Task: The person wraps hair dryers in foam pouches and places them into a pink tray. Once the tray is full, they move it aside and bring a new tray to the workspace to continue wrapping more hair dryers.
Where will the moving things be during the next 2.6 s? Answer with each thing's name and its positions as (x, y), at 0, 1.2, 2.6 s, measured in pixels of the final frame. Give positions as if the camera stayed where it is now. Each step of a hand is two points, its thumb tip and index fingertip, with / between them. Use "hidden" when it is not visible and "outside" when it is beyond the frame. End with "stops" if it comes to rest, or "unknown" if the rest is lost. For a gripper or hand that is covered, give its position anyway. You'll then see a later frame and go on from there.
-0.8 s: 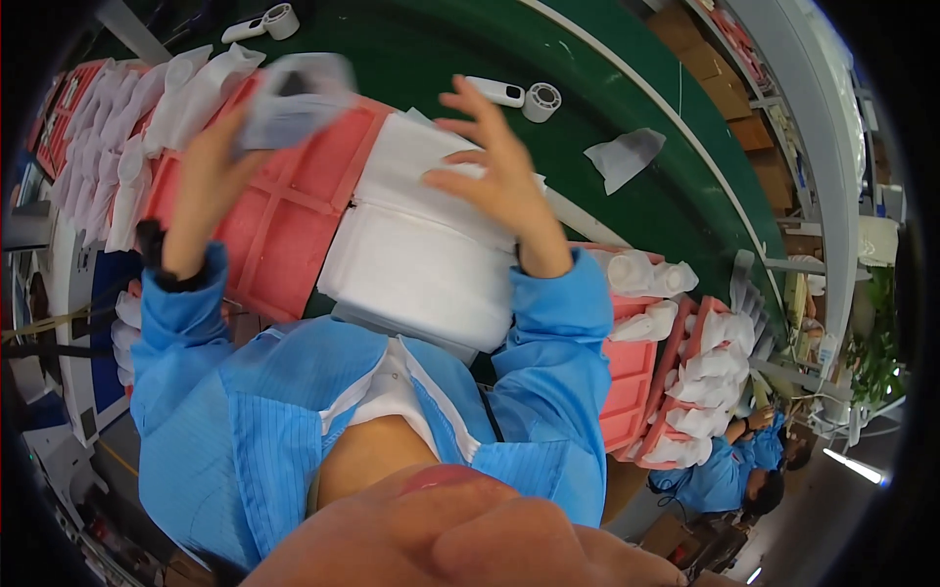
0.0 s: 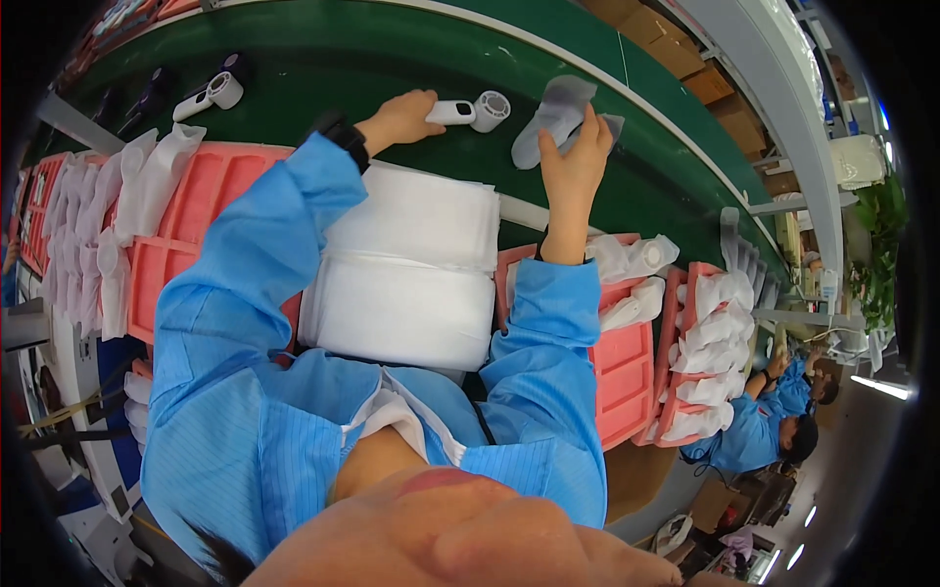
dark hair dryer in a foam pouch: (552, 117) (585, 123) (585, 123)
white hair dryer: (464, 112) (474, 133) (481, 119)
left hand: (439, 135)/(433, 104) (427, 159)/(428, 127) (460, 224)/(451, 207)
right hand: (539, 130)/(587, 106) (541, 126)/(532, 97) (487, 159)/(522, 109)

